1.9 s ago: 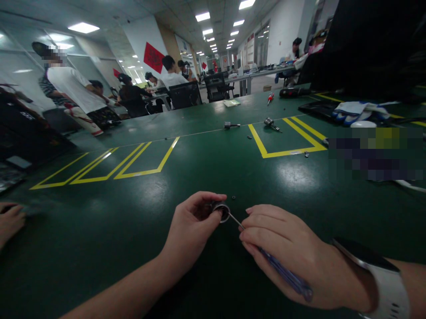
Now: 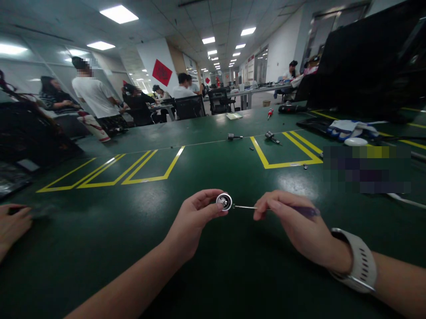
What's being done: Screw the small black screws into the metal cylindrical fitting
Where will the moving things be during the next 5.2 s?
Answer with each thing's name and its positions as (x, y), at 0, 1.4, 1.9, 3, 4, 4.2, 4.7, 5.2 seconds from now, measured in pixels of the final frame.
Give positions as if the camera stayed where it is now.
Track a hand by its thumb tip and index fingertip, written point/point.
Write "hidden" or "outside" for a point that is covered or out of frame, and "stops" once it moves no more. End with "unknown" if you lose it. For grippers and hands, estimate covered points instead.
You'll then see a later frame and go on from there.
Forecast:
metal cylindrical fitting: (224, 202) (231, 216) (229, 216) (227, 216) (225, 212) (224, 204) (219, 187) (220, 197)
purple-handled screwdriver: (285, 211) (277, 249) (277, 252) (272, 263) (273, 253) (277, 236) (263, 187) (263, 207)
left hand: (227, 203)/(227, 194) (235, 216)/(237, 203) (234, 214)/(236, 202) (231, 213)/(234, 205) (232, 210)/(232, 201) (233, 217)/(231, 194) (231, 190)/(221, 185) (233, 197)/(223, 201)
right hand: (268, 200)/(258, 215) (258, 241)/(253, 249) (258, 244)/(254, 253) (255, 250)/(246, 257) (257, 245)/(249, 254) (260, 229)/(254, 241) (250, 188)/(252, 189) (249, 204)/(247, 212)

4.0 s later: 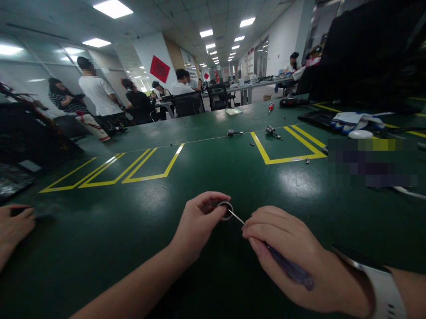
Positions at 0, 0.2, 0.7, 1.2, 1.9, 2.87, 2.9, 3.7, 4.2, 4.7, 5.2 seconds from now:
metal cylindrical fitting: (224, 210) (224, 202) (218, 184) (220, 194) (222, 197) (222, 199) (222, 199) (222, 196) (221, 195) stops
purple-handled screwdriver: (274, 253) (278, 235) (263, 183) (264, 205) (263, 202) (257, 200) (257, 200) (256, 201) (259, 198) stops
left hand: (231, 208)/(231, 198) (232, 215)/(231, 191) (231, 187)/(220, 182) (232, 194)/(222, 198) (232, 195)/(226, 201) (232, 196)/(226, 202) (232, 196)/(226, 202) (231, 195)/(225, 200) (226, 193)/(223, 199) (225, 192)/(221, 197) (227, 194)/(227, 189)
right hand: (258, 244)/(249, 253) (260, 228)/(254, 241) (249, 185)/(252, 185) (248, 202)/(247, 210) (253, 198)/(248, 207) (253, 194)/(251, 201) (253, 194)/(251, 200) (254, 195)/(250, 201) (257, 192)/(255, 198) (257, 193)/(256, 203) (261, 193)/(259, 202)

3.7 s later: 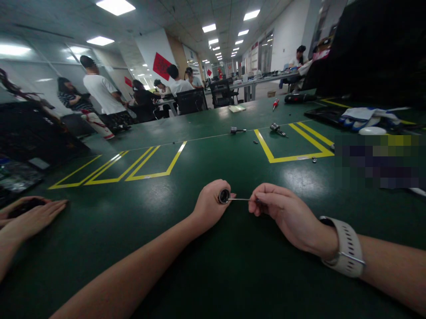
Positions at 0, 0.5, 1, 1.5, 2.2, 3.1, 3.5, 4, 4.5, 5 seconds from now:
purple-handled screwdriver: (260, 202) (262, 199) (265, 200) (266, 200) (264, 209) (261, 204) (262, 200) (264, 200) (269, 200) (268, 199)
left hand: (234, 195)/(227, 200) (229, 193)/(225, 198) (227, 191)/(223, 196) (229, 194)/(229, 189) (235, 200)/(232, 205) (234, 198)/(231, 204) (235, 196)/(230, 200) (231, 194)/(227, 198) (236, 196)/(229, 198) (230, 197)/(233, 192)
right hand: (257, 196)/(253, 202) (260, 193)/(258, 199) (261, 194)/(260, 204) (265, 194)/(263, 204) (254, 205)/(253, 216) (256, 196)/(254, 204) (258, 193)/(255, 200) (263, 193)/(262, 200) stops

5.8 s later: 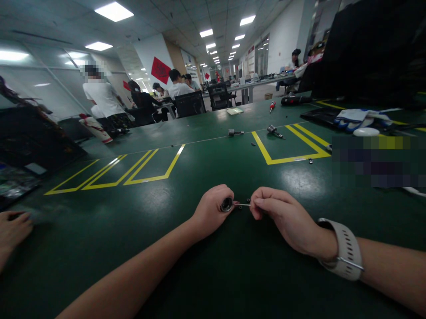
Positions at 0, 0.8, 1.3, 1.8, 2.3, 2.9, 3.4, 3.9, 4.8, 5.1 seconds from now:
metal cylindrical fitting: (226, 205) (223, 201) (226, 204) (226, 202) (224, 199) (221, 194) (214, 191) (205, 191) (230, 233) (243, 240)
purple-handled screwdriver: (262, 206) (259, 201) (260, 204) (260, 202) (267, 198) (263, 189) (243, 195) (273, 282) (307, 225) (301, 231)
left hand: (236, 202)/(231, 207) (233, 199)/(228, 203) (232, 199)/(229, 204) (232, 199)/(229, 204) (229, 197)/(227, 202) (229, 193)/(224, 196) (228, 188)/(218, 190) (223, 186)/(211, 189) (250, 252)/(245, 226) (247, 257)/(251, 225)
right hand: (254, 201)/(254, 211) (256, 195)/(253, 203) (255, 199)/(252, 207) (257, 194)/(255, 203) (263, 192)/(264, 200) (256, 190)/(255, 191) (238, 202)/(230, 195) (270, 286)/(251, 294) (290, 231)/(297, 245) (283, 238)/(295, 257)

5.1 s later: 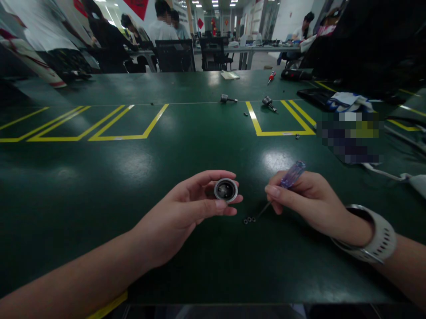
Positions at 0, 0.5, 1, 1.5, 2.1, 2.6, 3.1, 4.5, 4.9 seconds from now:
metal cylindrical fitting: (226, 191) (225, 197) (225, 195) (226, 197) (224, 200) (222, 197) (221, 196) (227, 201) (227, 202)
purple-handled screwdriver: (283, 184) (279, 183) (281, 176) (292, 225) (284, 248) (298, 185) (280, 199) (290, 253) (294, 258)
small black screw: (254, 219) (251, 213) (251, 207) hidden hidden hidden hidden hidden hidden
left hand: (228, 205)/(235, 178) (229, 203)/(235, 184) (228, 202)/(233, 181) (229, 203)/(234, 183) (231, 198)/(236, 187) (231, 194)/(233, 184) (232, 193)/(232, 183) (233, 196)/(240, 187) (234, 197)/(241, 188)
right hand: (265, 191)/(272, 207) (261, 187)/(268, 204) (273, 167)/(273, 181) (268, 228)/(253, 222) (260, 244)/(246, 242) (283, 190)/(281, 205) (266, 202)/(268, 216) (264, 239)/(258, 244) (265, 242)/(256, 246)

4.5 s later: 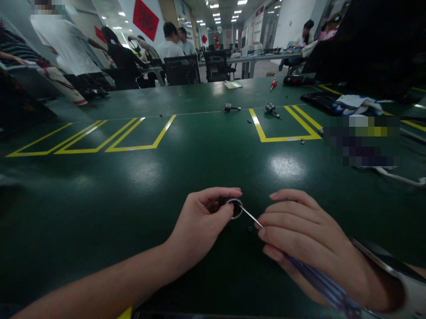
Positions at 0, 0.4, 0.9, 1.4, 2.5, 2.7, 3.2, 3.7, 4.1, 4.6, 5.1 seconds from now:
metal cylindrical fitting: (233, 208) (233, 209) (234, 207) (229, 198) (233, 194) (235, 195) (239, 200) (235, 204) (235, 204) (235, 203) (223, 183)
purple-handled screwdriver: (296, 261) (299, 267) (290, 267) (296, 204) (294, 230) (321, 233) (298, 241) (299, 253) (298, 257) (293, 266) (302, 213)
small black screw: (250, 229) (250, 229) (250, 229) (250, 229) (246, 222) (243, 199) hidden hidden hidden hidden hidden
left hand: (239, 203)/(245, 194) (239, 204)/(246, 195) (240, 206)/(247, 195) (237, 204)/(238, 187) (237, 198)/(232, 182) (238, 198)/(233, 184) (243, 202)/(239, 189) (240, 200)/(240, 193) (240, 199)/(239, 193) (240, 198)/(237, 193) (231, 198)/(231, 172)
right hand: (269, 246)/(263, 251) (270, 249)/(262, 253) (263, 250)/(258, 255) (279, 209)/(279, 227) (280, 234)/(275, 247) (290, 232)/(278, 233) (273, 235)/(265, 235) (272, 245)/(266, 244) (269, 243)/(262, 244) (268, 247)/(263, 252) (279, 215)/(266, 211)

